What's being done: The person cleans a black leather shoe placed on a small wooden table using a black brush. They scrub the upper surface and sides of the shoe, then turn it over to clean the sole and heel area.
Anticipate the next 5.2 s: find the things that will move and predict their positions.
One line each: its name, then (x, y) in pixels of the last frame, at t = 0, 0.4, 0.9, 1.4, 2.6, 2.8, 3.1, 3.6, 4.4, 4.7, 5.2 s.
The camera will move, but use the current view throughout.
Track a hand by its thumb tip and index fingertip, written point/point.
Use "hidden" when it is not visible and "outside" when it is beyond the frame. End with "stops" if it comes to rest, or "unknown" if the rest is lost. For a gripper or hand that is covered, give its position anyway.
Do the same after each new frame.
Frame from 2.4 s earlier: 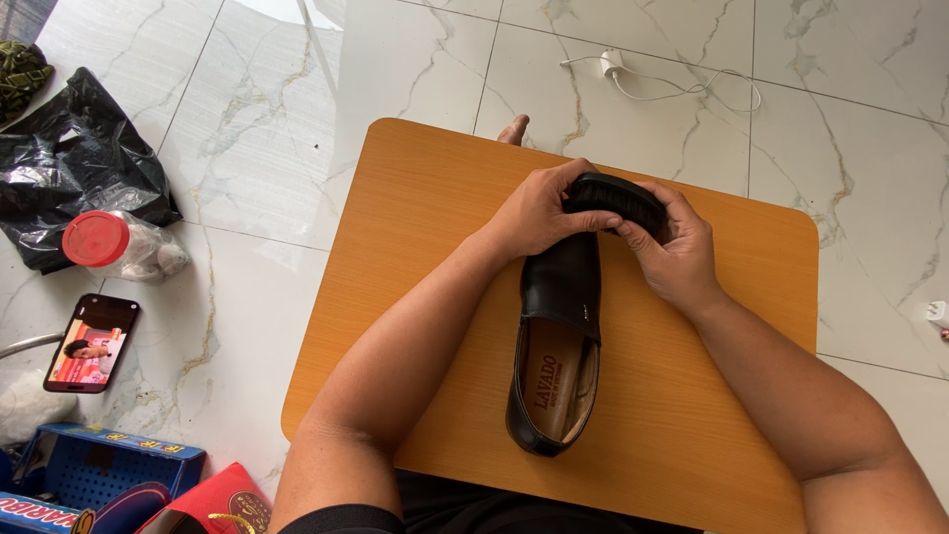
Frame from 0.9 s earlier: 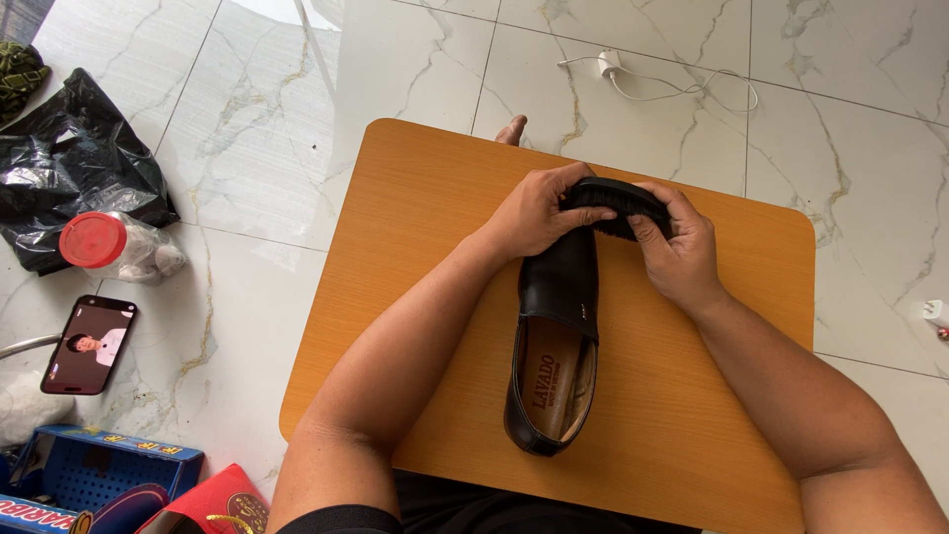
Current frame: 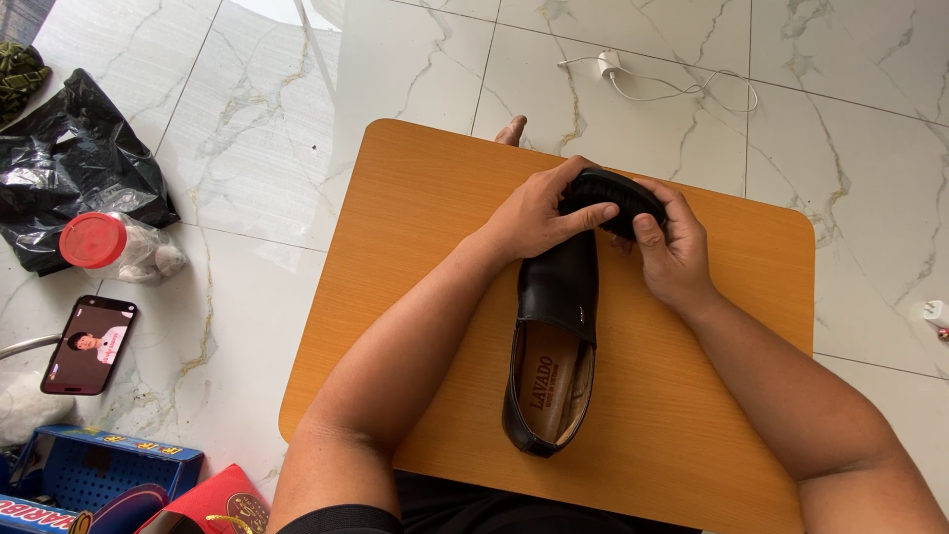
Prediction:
left hand: (613, 211)/(602, 186) (599, 194)/(602, 168) (597, 181)/(605, 157) (601, 188)/(599, 166) (611, 220)/(606, 177) (611, 229)/(609, 173) (608, 220)/(608, 172) (617, 229)/(612, 177) (613, 231)/(601, 202) (614, 225)/(598, 203) (613, 224)/(591, 204)
right hand: (643, 211)/(635, 182) (652, 210)/(641, 175) (702, 188)/(646, 173) (657, 200)/(644, 171) (610, 226)/(627, 189) (615, 224)/(629, 186) (620, 221)/(635, 182) (626, 222)/(648, 183) (623, 224)/(639, 188) (624, 222)/(639, 189) (627, 216)/(638, 187)

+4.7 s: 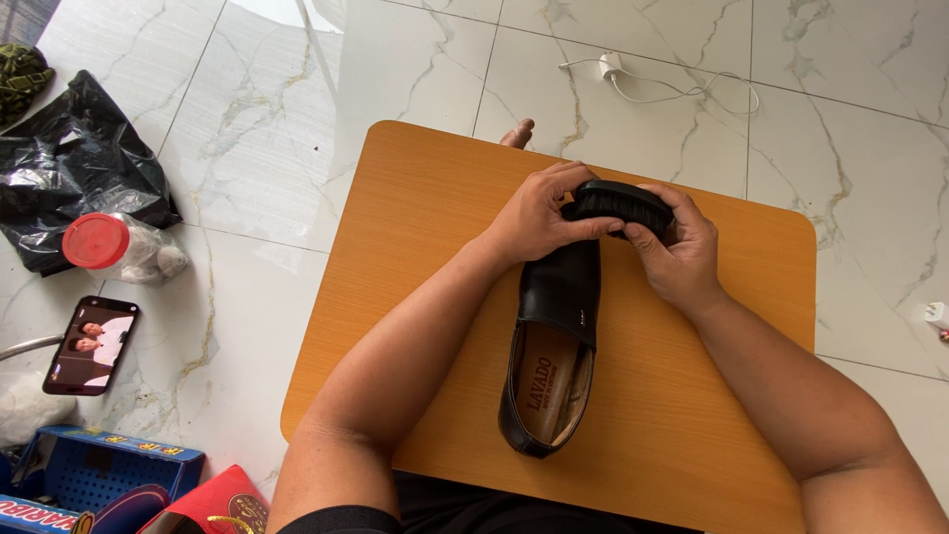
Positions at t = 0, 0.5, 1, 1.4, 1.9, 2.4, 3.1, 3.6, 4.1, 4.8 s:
left hand: (615, 226)/(599, 204) (613, 225)/(592, 205) (619, 223)/(611, 186) (619, 224)/(607, 197) (618, 225)/(602, 198) (617, 223)/(600, 204) (610, 211)/(601, 204) (620, 233)/(610, 193) (614, 233)/(607, 196) (613, 219)/(602, 203)
right hand: (625, 223)/(640, 189) (628, 217)/(639, 188) (610, 231)/(630, 193) (613, 227)/(629, 195) (614, 225)/(627, 199) (622, 219)/(629, 200) (636, 211)/(627, 192) (644, 219)/(634, 196) (628, 230)/(630, 196) (613, 231)/(628, 197)

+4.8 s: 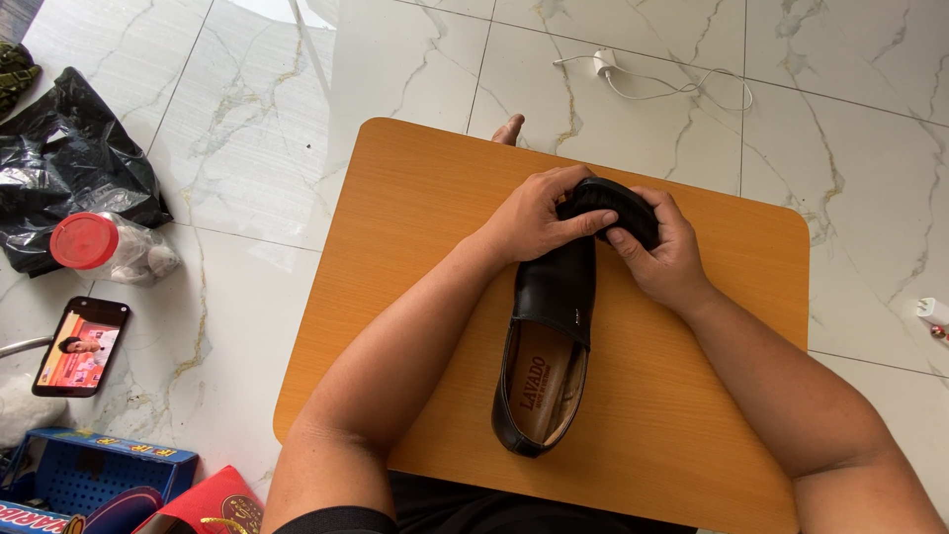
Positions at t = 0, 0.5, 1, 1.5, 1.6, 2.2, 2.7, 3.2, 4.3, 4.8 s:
right hand: (610, 230)/(624, 196) (620, 229)/(625, 199) (619, 235)/(622, 197) (616, 229)/(624, 198) (619, 228)/(625, 199) (595, 243)/(619, 198) (609, 228)/(617, 206) (599, 234)/(614, 208) (613, 230)/(617, 214) (612, 231)/(623, 213)

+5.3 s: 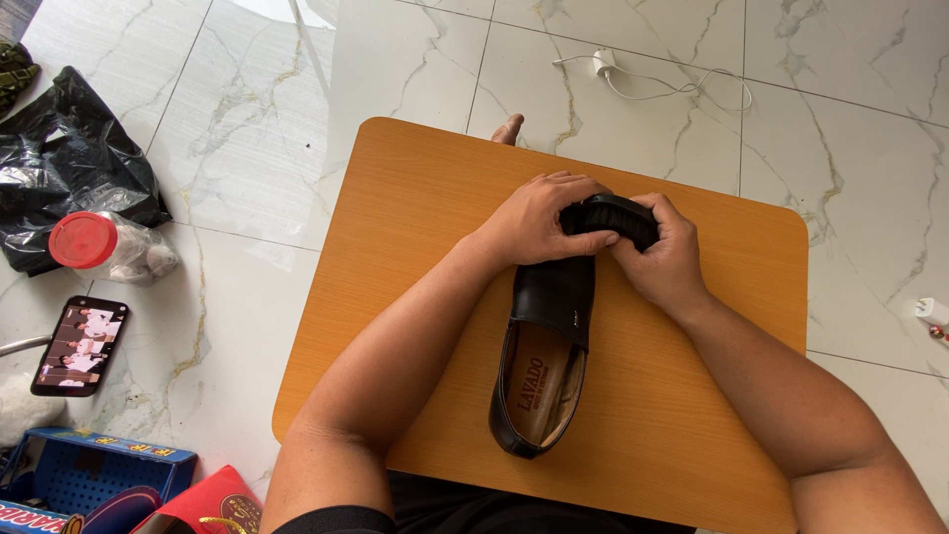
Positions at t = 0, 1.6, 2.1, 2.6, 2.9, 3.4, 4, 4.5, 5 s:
left hand: (609, 238)/(607, 204) (612, 232)/(609, 208) (612, 232)/(609, 207) (611, 232)/(608, 211) (611, 230)/(605, 208) (610, 229)/(601, 212) (602, 215)/(596, 212) (593, 198)/(595, 213) (604, 216)/(601, 206)

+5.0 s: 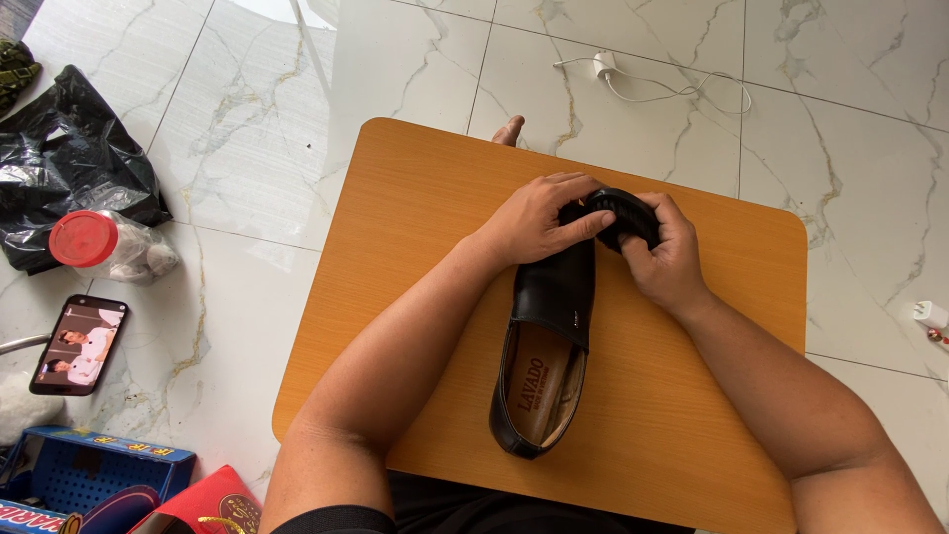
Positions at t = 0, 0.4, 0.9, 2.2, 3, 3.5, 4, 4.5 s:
left hand: (604, 216)/(601, 206) (610, 228)/(600, 206) (609, 233)/(596, 208) (609, 247)/(596, 196) (610, 241)/(590, 203) (609, 230)/(587, 208) (607, 221)/(585, 209) (594, 215)/(582, 202)
right hand: (627, 234)/(623, 212) (625, 233)/(623, 212) (625, 233)/(627, 208) (603, 256)/(623, 190) (609, 253)/(624, 188) stops

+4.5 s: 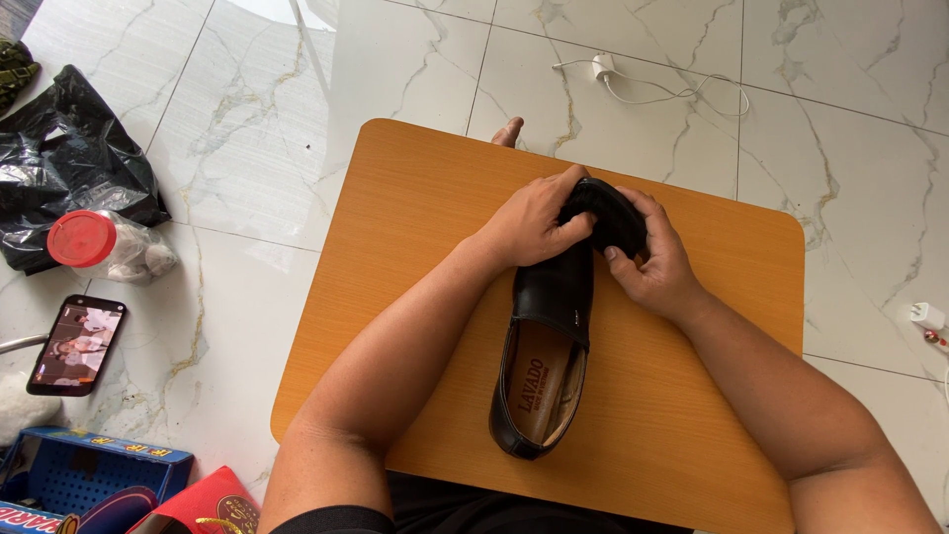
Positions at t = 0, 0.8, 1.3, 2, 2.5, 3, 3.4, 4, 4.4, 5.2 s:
right hand: (612, 250)/(623, 193) (603, 253)/(617, 193) (611, 245)/(603, 196) (635, 230)/(616, 192) (622, 234)/(607, 190) (622, 235)/(608, 191) (622, 236)/(611, 190) (627, 234)/(614, 188) (630, 230)/(614, 188) (621, 233)/(612, 188)

